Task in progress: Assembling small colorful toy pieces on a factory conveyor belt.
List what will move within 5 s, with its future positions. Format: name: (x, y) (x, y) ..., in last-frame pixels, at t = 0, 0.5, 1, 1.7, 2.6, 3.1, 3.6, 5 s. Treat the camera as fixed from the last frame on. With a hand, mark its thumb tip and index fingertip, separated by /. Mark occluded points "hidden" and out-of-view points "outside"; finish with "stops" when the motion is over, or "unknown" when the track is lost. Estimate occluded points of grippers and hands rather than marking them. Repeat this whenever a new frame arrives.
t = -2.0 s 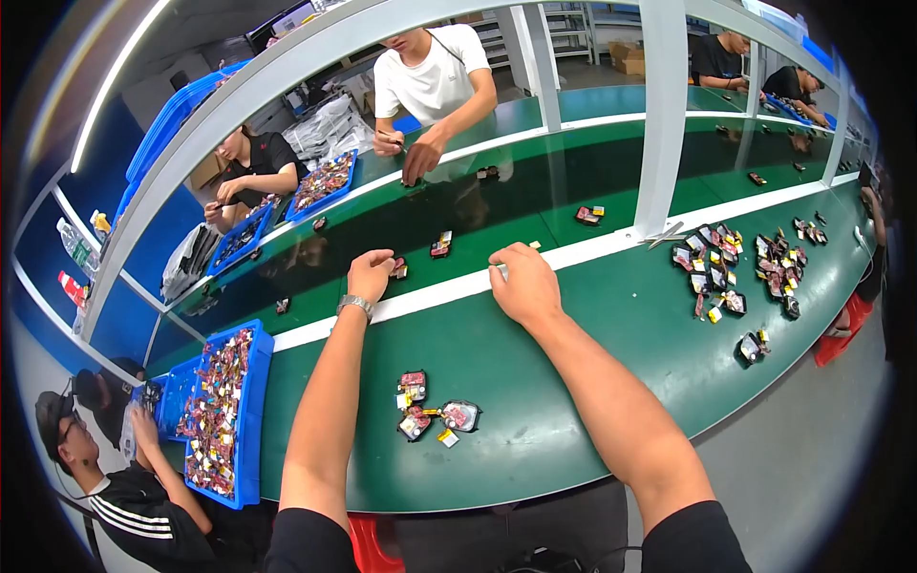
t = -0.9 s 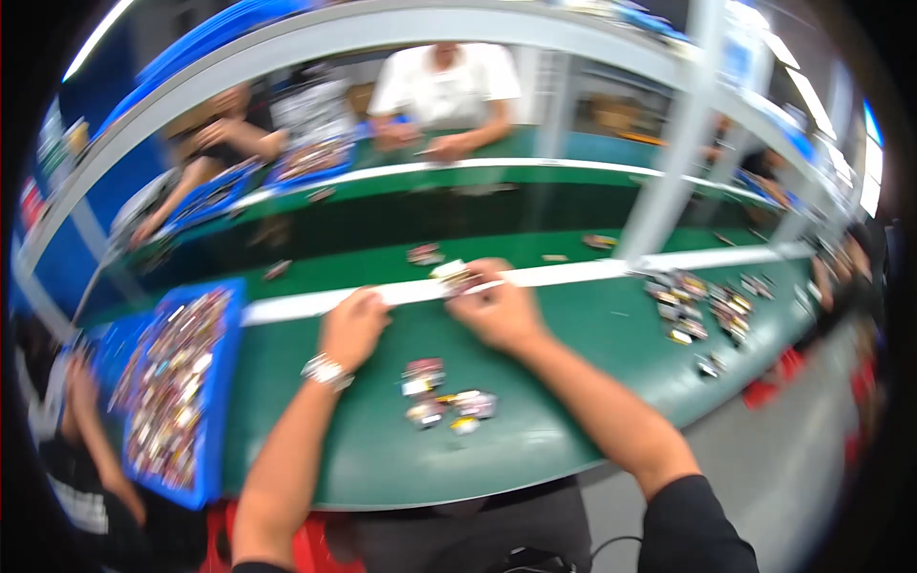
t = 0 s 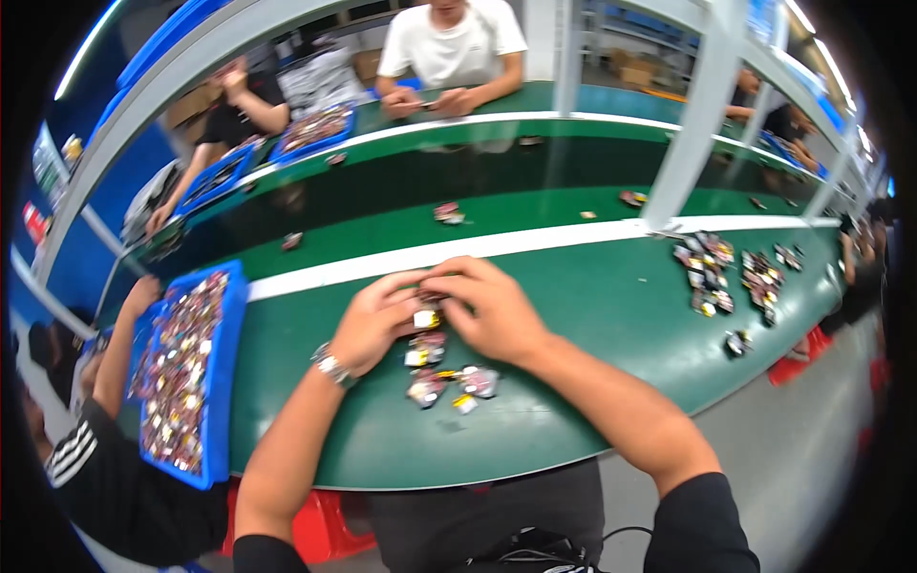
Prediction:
black toy casing with red circuit board and battery: (428, 307) (393, 317) (406, 292) (432, 310) (443, 304) (434, 303) (425, 302) (418, 298)
left hand: (417, 302)/(428, 274) (385, 297)/(383, 276) (390, 293)/(392, 270) (427, 317)/(432, 283) (424, 305)/(429, 279) (392, 311)/(395, 282) (410, 303)/(417, 280) (407, 292)/(415, 275)
right hand: (449, 304)/(430, 288) (401, 312)/(402, 303) (413, 315)/(418, 307) (439, 315)/(438, 307) (446, 314)/(438, 302) (409, 321)/(408, 310) (435, 310)/(426, 301) (433, 301)/(430, 294)

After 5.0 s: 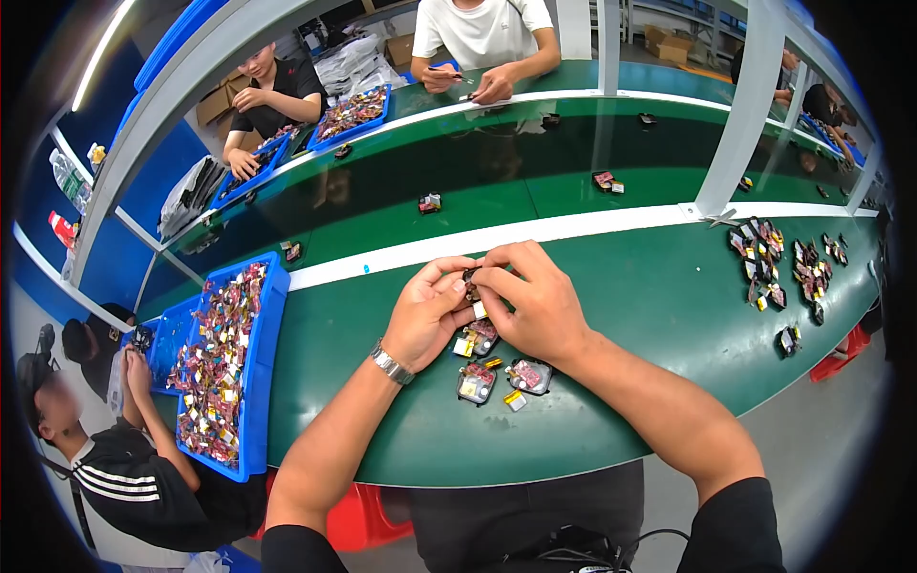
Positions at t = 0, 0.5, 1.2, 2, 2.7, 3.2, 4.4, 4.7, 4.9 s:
black toy casing with red circuit board and battery: (473, 288) (476, 285) (433, 280) (529, 220) (601, 178) stops
black toy casing with red circuit board and battery: (430, 203) (430, 203) (430, 203) (430, 203) (431, 298) (444, 281) (447, 284) (439, 283) (458, 286)
left hand: (460, 282)/(468, 263) (471, 281)/(477, 264) (429, 257)/(425, 246) (446, 259)/(449, 248) (452, 261)/(470, 263) (448, 279)/(456, 257) (458, 286)/(460, 258) (460, 288)/(461, 262) (482, 290)/(489, 260)
right hand: (488, 292)/(486, 284) (486, 292)/(486, 280) (433, 291)/(422, 255) (492, 192)/(504, 165) (470, 301)/(457, 276) (477, 287)/(471, 267) (479, 286)/(467, 273) (478, 288)/(473, 278) (499, 288)/(493, 282)

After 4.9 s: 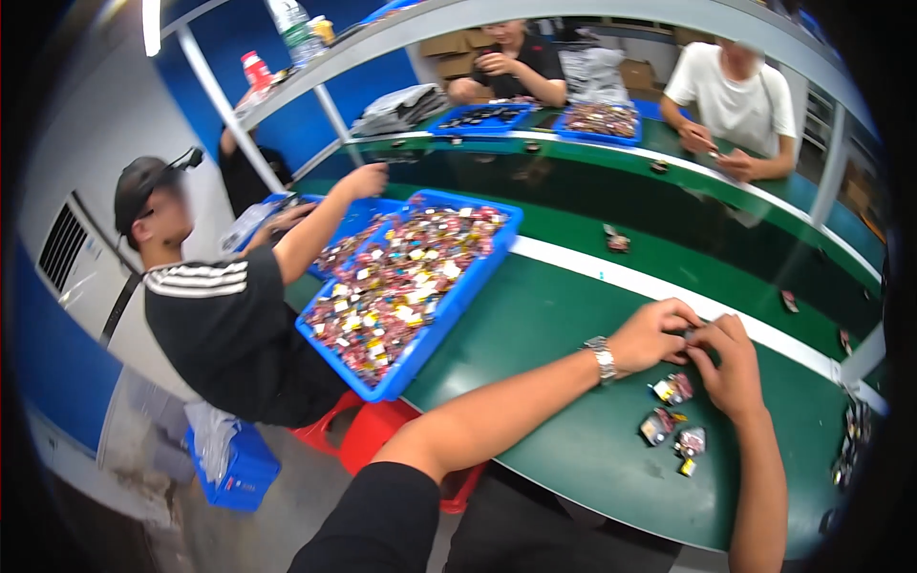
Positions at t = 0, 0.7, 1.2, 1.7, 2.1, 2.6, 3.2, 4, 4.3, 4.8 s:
black toy casing with red circuit board and battery: (691, 337) (692, 333) (692, 336) (691, 335) (693, 339) (698, 338) (697, 339) (700, 332) (714, 334) (703, 324)
left hand: (681, 346)/(697, 324) (664, 334)/(671, 316) (675, 346)/(685, 321) (676, 344)/(684, 319) (675, 341)/(683, 322) (672, 329)/(682, 317) (665, 326)/(678, 319) (650, 318)/(651, 301) (673, 329)/(682, 315) (666, 324)/(676, 308)
right hand: (697, 352)/(698, 345) (673, 347)/(676, 342) (681, 347)/(682, 340) (682, 344)/(682, 338) (682, 345)/(680, 342) (684, 345)/(682, 339) (676, 348)/(677, 338) (657, 339)/(656, 327) (685, 349)/(689, 335) (679, 344)/(681, 329)

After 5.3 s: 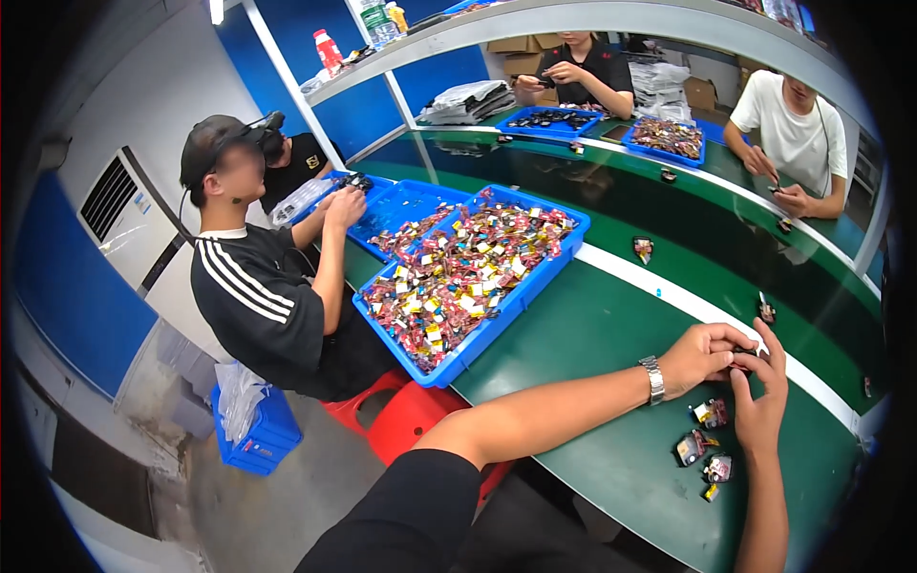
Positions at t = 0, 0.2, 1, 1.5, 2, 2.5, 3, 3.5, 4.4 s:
black toy casing with red circuit board and battery: (744, 358) (737, 362) (743, 356) (805, 346) (846, 360) stops
black toy casing with red circuit board and battery: (765, 309) (765, 309) (765, 309) (783, 321) (793, 329) (728, 367) stops
left hand: (733, 354)/(749, 342) (735, 356)/(750, 345) (738, 358)/(749, 349) (722, 339)/(730, 316) (720, 341)/(728, 336) (722, 344)/(733, 348) (727, 356)/(737, 345) (723, 358)/(735, 346) (719, 366)/(732, 351)
right hand: (739, 374)/(739, 359) (747, 372)/(747, 362) (746, 369)/(750, 355) (770, 343)/(779, 333) (780, 333)/(799, 321) (734, 382)/(742, 346) (735, 374)/(741, 359) (731, 383)/(736, 375) (726, 383)/(729, 376)

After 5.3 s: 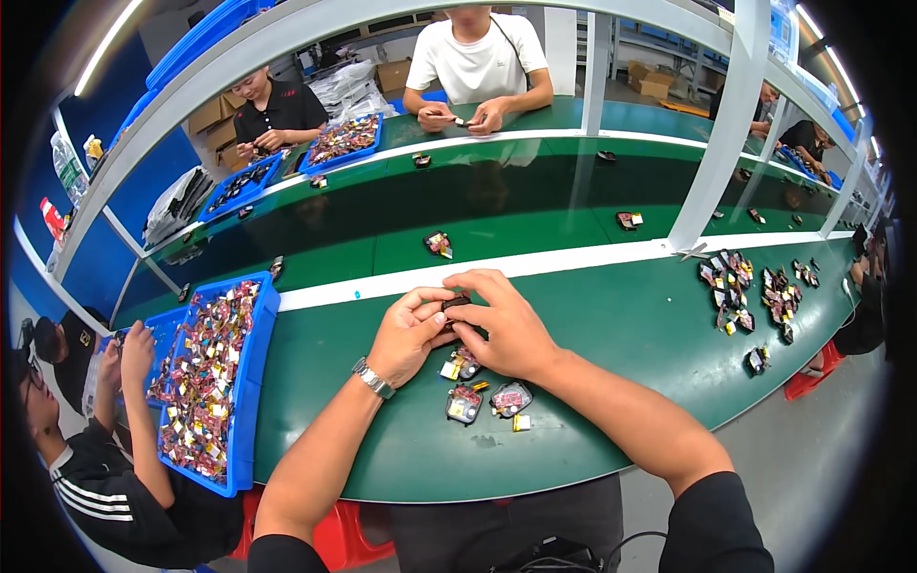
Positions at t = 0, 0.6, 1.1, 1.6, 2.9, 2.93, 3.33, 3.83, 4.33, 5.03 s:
black toy casing with red circuit board and battery: (456, 308) (457, 306) (454, 302) (455, 306) (566, 226) stops
black toy casing with red circuit board and battery: (438, 245) (438, 245) (438, 245) (438, 245) (513, 233) (522, 232) (495, 240) (464, 315) (477, 303) (473, 305)
left hand: (446, 312)/(452, 294) (444, 307)/(451, 291) (445, 305)/(452, 290) (450, 306)/(455, 291) outside unknown
right hand: (462, 325)/(456, 317) (463, 322)/(456, 309) (466, 318)/(462, 307) (470, 316)/(466, 309) (500, 243)/(516, 223) (497, 242)/(511, 221) (494, 257)/(501, 218) (462, 330)/(457, 308) (474, 316)/(473, 308) (471, 316)/(467, 308)

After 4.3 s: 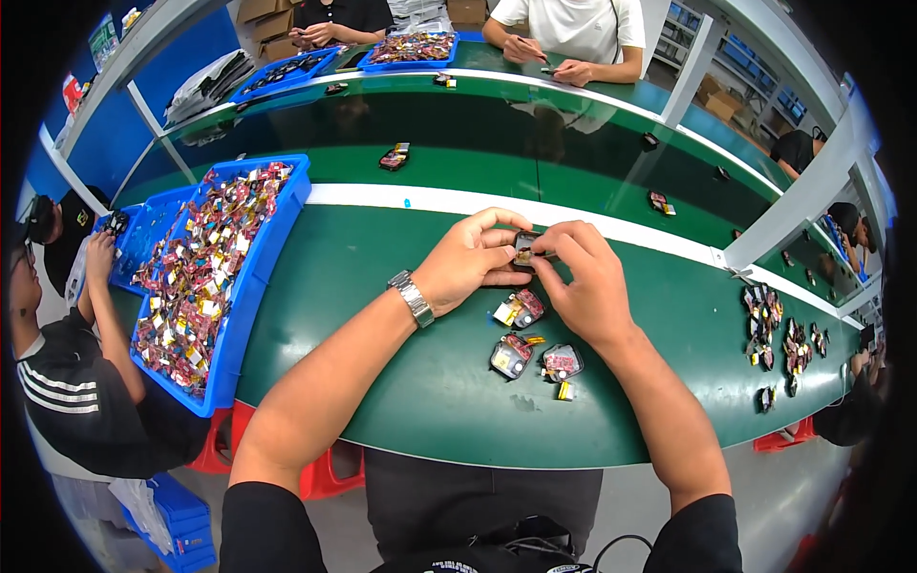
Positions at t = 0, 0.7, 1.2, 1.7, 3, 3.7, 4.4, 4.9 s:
black toy casing with red circuit board and battery: (526, 249) (523, 250) (522, 253) (519, 252) (525, 248) (524, 247) (583, 197) (602, 191)
black toy casing with red circuit board and battery: (394, 156) (394, 156) (394, 156) (394, 156) (394, 156) (394, 156) (394, 156) (499, 160)
left hand: (515, 251)/(528, 228) (519, 258)/(528, 232) (514, 249)/(522, 234) (513, 247)/(519, 233) (519, 240)/(522, 225) (519, 241)/(526, 227) (503, 220)/(507, 203) (480, 208)/(481, 204)
right hand: (538, 262)/(542, 253) (535, 261)/(532, 252) (527, 267)/(527, 259) (529, 266)/(521, 254) (537, 251)/(539, 244) (533, 251)/(537, 247) (588, 182)/(593, 178) (498, 170)/(532, 158)

